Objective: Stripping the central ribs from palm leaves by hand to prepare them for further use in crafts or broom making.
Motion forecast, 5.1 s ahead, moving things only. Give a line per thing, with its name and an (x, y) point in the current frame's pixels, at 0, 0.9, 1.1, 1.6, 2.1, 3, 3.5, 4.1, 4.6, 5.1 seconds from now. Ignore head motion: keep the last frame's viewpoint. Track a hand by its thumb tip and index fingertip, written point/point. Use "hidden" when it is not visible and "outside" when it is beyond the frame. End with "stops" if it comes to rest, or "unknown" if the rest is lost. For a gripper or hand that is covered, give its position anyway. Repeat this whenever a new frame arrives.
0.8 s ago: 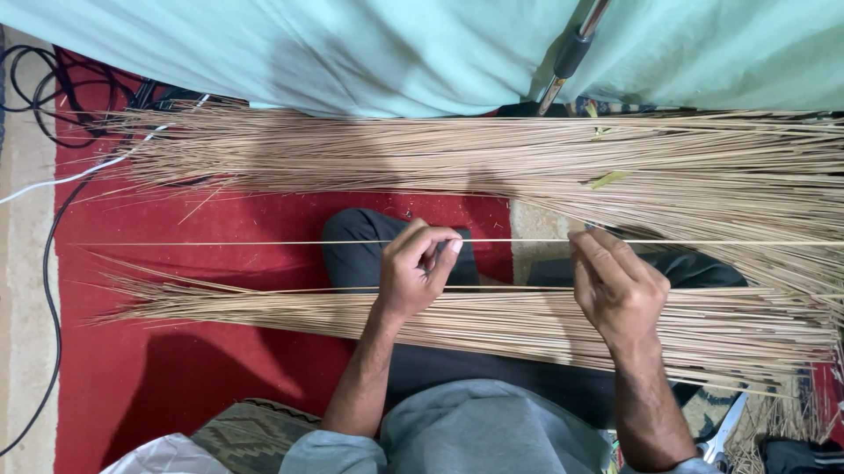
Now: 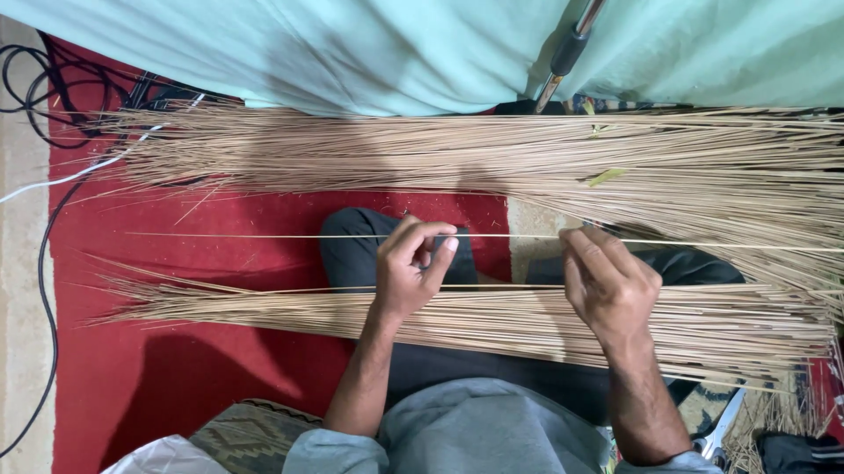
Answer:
single thin palm leaf rib: (517, 236) (547, 255) (553, 244) (611, 253) (607, 258) (556, 269) (533, 252) (529, 265) (528, 268) (546, 267)
left hand: (453, 239)/(457, 232) (480, 252)/(484, 248) (446, 243)/(450, 238) (466, 252)/(465, 248) (400, 238)/(399, 233) (330, 242)/(321, 241) (318, 250)/(299, 263) (301, 259)/(284, 271) (304, 250)/(290, 241) (316, 257)/(319, 262)
right hand: (575, 244)/(568, 239) (536, 257)/(531, 256) (565, 246)/(561, 244) (525, 256)/(521, 252) (533, 253)/(528, 252) (468, 262)/(466, 257) (426, 273)/(426, 265) (400, 267)/(392, 263) (431, 266)/(419, 261) (463, 264)/(449, 256)

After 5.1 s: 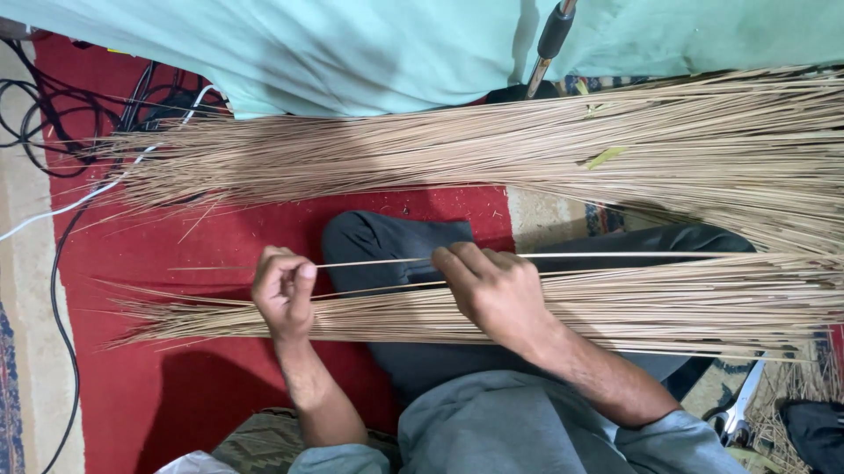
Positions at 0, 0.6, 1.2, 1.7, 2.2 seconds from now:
single thin palm leaf rib: (541, 257) (490, 261) (482, 246) (484, 249) (464, 237)
left hand: (309, 264)/(313, 269) (418, 263)/(417, 267) (357, 256)/(357, 257) (446, 254)/(451, 255) (379, 246)/(383, 245)
right hand: (453, 262)/(438, 255) (444, 272)/(427, 266) (490, 256)/(477, 243) (482, 262)/(462, 253) (534, 231)/(519, 228)

